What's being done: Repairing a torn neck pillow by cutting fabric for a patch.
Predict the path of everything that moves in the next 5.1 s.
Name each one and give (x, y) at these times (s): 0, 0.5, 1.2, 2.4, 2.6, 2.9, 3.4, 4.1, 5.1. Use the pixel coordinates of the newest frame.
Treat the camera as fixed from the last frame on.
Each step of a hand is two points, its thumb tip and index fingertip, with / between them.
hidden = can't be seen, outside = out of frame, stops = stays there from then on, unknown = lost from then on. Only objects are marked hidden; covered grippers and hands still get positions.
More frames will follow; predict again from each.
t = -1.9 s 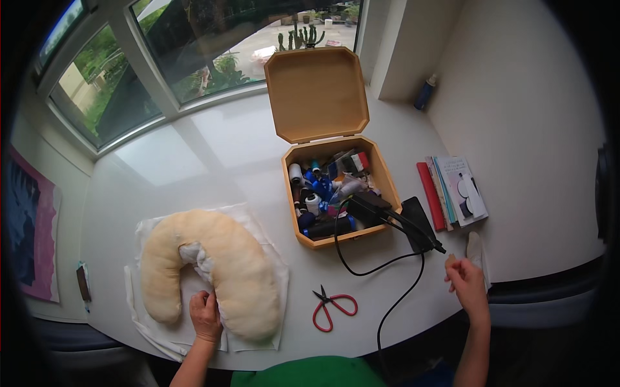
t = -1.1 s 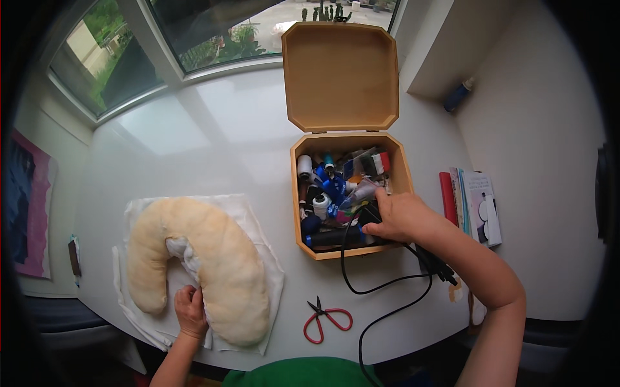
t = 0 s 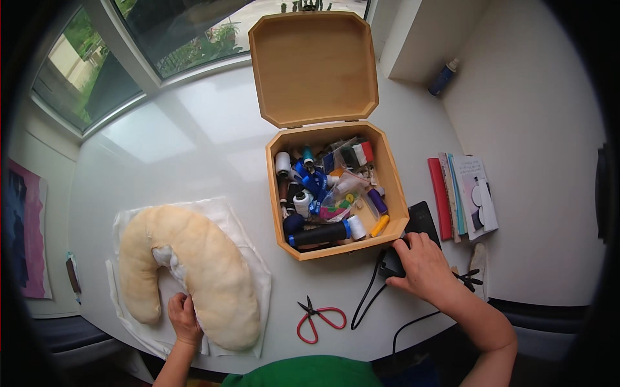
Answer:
clear plastic bag of colourful sewing bits: (343, 198) (343, 198) (343, 198) (343, 198) (343, 198) (343, 198) (343, 198) (343, 198) (353, 175)
blue lanyard: (311, 180) (311, 180) (311, 180) (311, 180) (309, 175) (332, 160) (335, 153) hidden (331, 150)
white thread spool: (283, 164) (283, 164) (283, 164) (283, 164) (283, 164) (283, 164) (283, 164) (300, 159) (296, 155)
right hand: (393, 280)/(399, 246) (397, 277)/(411, 233) (354, 192)/(333, 167) (340, 201)/(331, 179) (321, 197)/(300, 176) (346, 179)/(345, 166) (344, 162)/(349, 155) (310, 169)/(306, 148) (364, 162)/(365, 165)

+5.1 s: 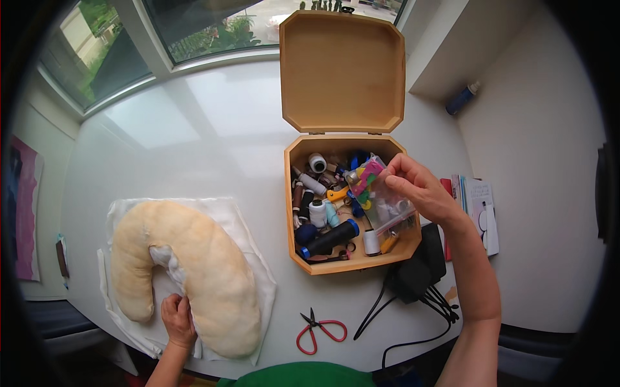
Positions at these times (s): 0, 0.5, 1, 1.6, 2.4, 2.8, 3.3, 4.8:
clear plastic bag of colourful sewing bits: (376, 192) (375, 191) (376, 188) (404, 185) hidden hidden (398, 206) (398, 206)
white thread spool: (317, 163) (317, 163) (317, 163) (317, 163) (317, 163) (322, 161) (372, 165) (350, 177)
right hand: (386, 178)/(385, 181) (393, 173)/(390, 176) (393, 169)/(388, 171) (401, 166)/(389, 173) (357, 189)/(357, 180) (315, 210)/(324, 181) (367, 171)/(375, 164) (312, 210)/(307, 194)

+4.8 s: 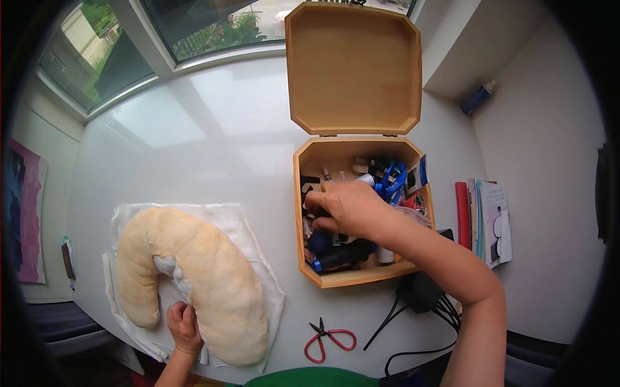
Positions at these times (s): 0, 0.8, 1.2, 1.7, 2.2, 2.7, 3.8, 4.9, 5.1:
large black thread spool with blue ends: (343, 255) (343, 255) (343, 255) (343, 255) (339, 236) (339, 251) stops
small marking chalk: hidden hidden hidden hidden hidden hidden hidden (213, 351) (164, 311)
left hand: (196, 315)/(192, 306) (197, 316)/(191, 305) (197, 316)/(191, 305) (198, 316)/(190, 304) (198, 316)/(189, 303) (196, 315)/(191, 305) (208, 309)/(202, 296) (162, 308)/(142, 290) (162, 308)/(144, 288)
right hand: (323, 217)/(318, 200) (326, 207)/(322, 192) (325, 224)/(319, 208) (363, 255)/(346, 232) (357, 243)/(348, 212) (325, 205)/(332, 202) (437, 339)/(441, 330) (221, 359)/(220, 352) (172, 310)/(169, 307)

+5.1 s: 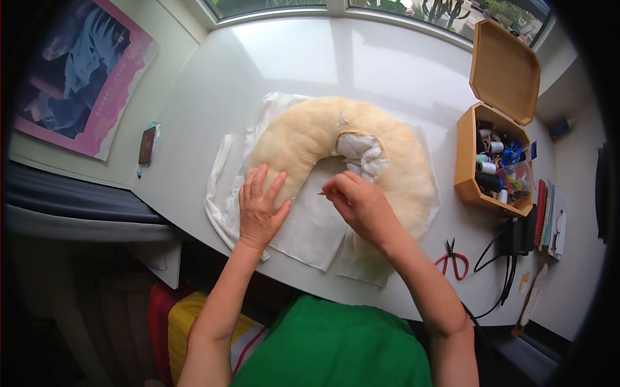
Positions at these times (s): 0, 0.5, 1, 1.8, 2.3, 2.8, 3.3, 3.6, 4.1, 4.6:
small marking chalk: (322, 193) (300, 199) hidden hidden hidden (315, 183) hidden hidden hidden (338, 168)
left hand: (287, 203)/(284, 173) (287, 212)/(288, 178) (293, 214)/(293, 181) (296, 219)/(294, 180) (294, 220)/(294, 180) (331, 229)/(328, 206) (337, 231)/(329, 206) (337, 232)/(329, 207) (337, 231)/(328, 206) (336, 213)/(334, 190)
right hand: (334, 193)/(333, 189) (315, 198)/(308, 195) (305, 208)/(305, 206) (318, 191)/(315, 190) (326, 178)/(323, 177) (322, 180)/(322, 179) (326, 177)/(324, 176) (329, 174)/(328, 172) (345, 165)/(345, 167) (346, 168)/(346, 166)

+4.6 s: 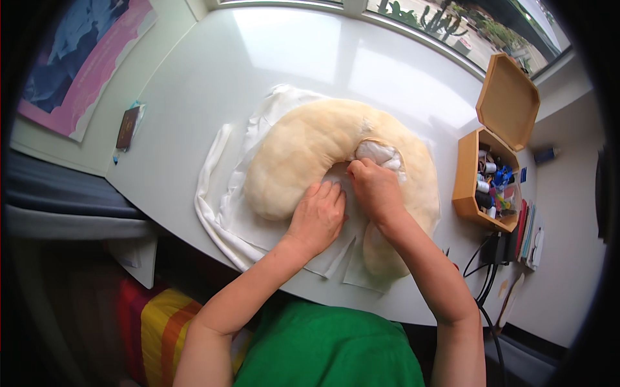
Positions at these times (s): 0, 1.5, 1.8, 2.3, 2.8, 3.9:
left hand: (342, 219)/(341, 195) (344, 236)/(341, 206) (346, 235)/(341, 206) (350, 207)/(346, 184) (351, 207)/(345, 184) (345, 204)/(352, 192)
right hand: (355, 174)/(355, 172) (348, 175)/(346, 173) (356, 175)/(355, 174) (355, 174)/(354, 172) (361, 179)/(361, 179) (370, 185)/(370, 185)

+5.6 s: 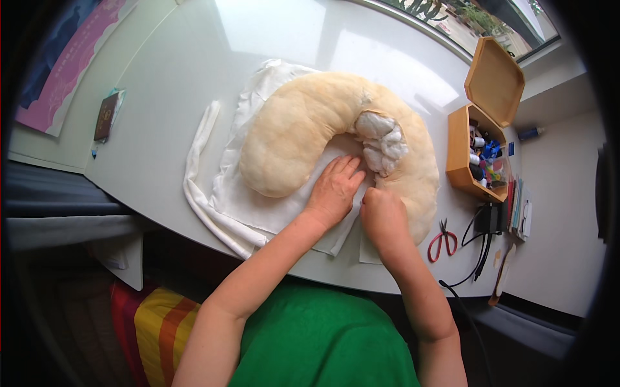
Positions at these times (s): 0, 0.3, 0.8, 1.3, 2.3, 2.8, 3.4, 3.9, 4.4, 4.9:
cream U-shaped neck pillow: (366, 104) (366, 104) (366, 104) (366, 104) (366, 104) (366, 104) (366, 104) (367, 117) (398, 67) (393, 57)
red-handled scissors: (443, 240) (443, 240) (443, 240) (443, 240) (444, 241) (436, 247) (443, 232) (433, 215) (484, 200) (446, 197)
small marking chalk: hidden (357, 230) (439, 223) (452, 207) hidden hidden hidden hidden hidden hidden
left hand: (350, 185)/(360, 172) (349, 185)/(361, 173) (324, 227)/(334, 218) (304, 245)/(308, 241) (315, 249)/(316, 246) (343, 248)/(338, 230) (309, 148)/(285, 108) (300, 137)/(281, 97) (329, 69)/(307, 41) (352, 39)/(333, 32)
right hand: (366, 203)/(368, 204) (365, 231)/(366, 233) (441, 226)/(439, 228) (455, 209)/(456, 211) (431, 255)/(442, 240) (434, 256)/(438, 249) (425, 225)/(433, 228) (412, 211)/(423, 215) (462, 185)/(468, 191) (423, 196)/(428, 198)

